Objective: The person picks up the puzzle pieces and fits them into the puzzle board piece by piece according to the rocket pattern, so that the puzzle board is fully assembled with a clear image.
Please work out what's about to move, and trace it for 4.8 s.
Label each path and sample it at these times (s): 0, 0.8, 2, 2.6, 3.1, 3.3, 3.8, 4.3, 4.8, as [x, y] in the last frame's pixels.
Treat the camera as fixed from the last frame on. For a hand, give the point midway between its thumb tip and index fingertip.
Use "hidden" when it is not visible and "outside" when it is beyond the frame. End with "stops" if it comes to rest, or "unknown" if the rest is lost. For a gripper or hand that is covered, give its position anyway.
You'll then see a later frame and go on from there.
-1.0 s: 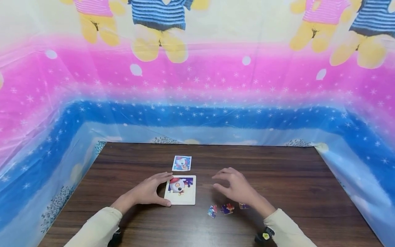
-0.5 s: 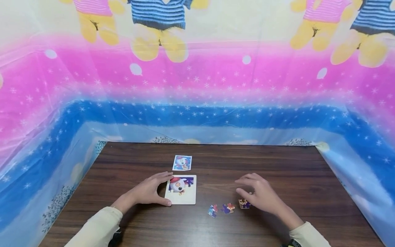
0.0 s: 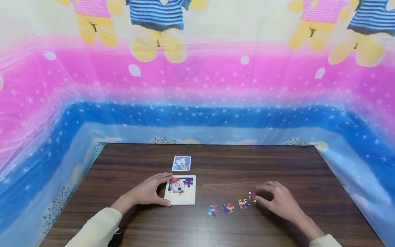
red, white and purple puzzle piece: [252, 197] [253, 195] [220, 184] [201, 185] [189, 186] stops
right hand: [248, 189] [248, 193] [218, 182] [198, 183] [188, 184] stops

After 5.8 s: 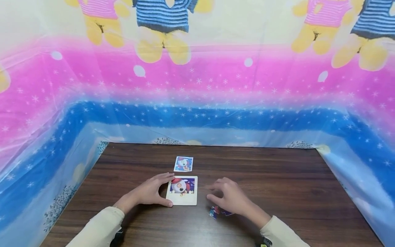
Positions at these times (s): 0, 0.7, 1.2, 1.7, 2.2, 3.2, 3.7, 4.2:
light blue and red puzzle piece: [214, 212] [214, 212] [213, 210] [213, 209] [203, 204] [177, 195] [174, 196] [173, 197]
right hand: [203, 189] [210, 209] [211, 205] [211, 206] [202, 200] [177, 191] [175, 192] [173, 192]

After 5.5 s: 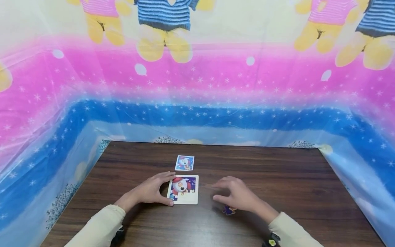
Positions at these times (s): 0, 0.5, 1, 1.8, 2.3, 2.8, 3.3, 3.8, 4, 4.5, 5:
purple and orange puzzle piece: [230, 211] [230, 211] [231, 209] [230, 210] [215, 200] [193, 195] [183, 196] stops
right hand: [208, 188] [223, 197] [225, 204] [224, 205] [211, 196] [190, 193] [182, 193] [181, 193] [181, 193] [182, 191] [207, 187]

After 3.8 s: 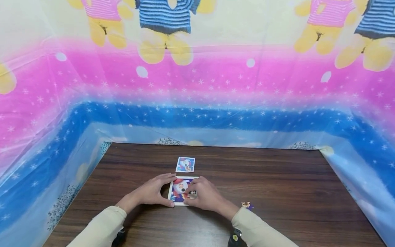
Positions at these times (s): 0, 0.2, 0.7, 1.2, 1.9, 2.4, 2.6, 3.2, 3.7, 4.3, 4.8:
yellow and purple puzzle piece: [248, 206] [248, 206] [248, 206] [248, 206] [248, 206] [247, 206] [247, 205] [247, 206] [240, 202] [215, 198] [208, 197]
right hand: [181, 195] [182, 195] [183, 193] [208, 188] [242, 196] [243, 200] [242, 201] [242, 203] [235, 199] [211, 194] [205, 193]

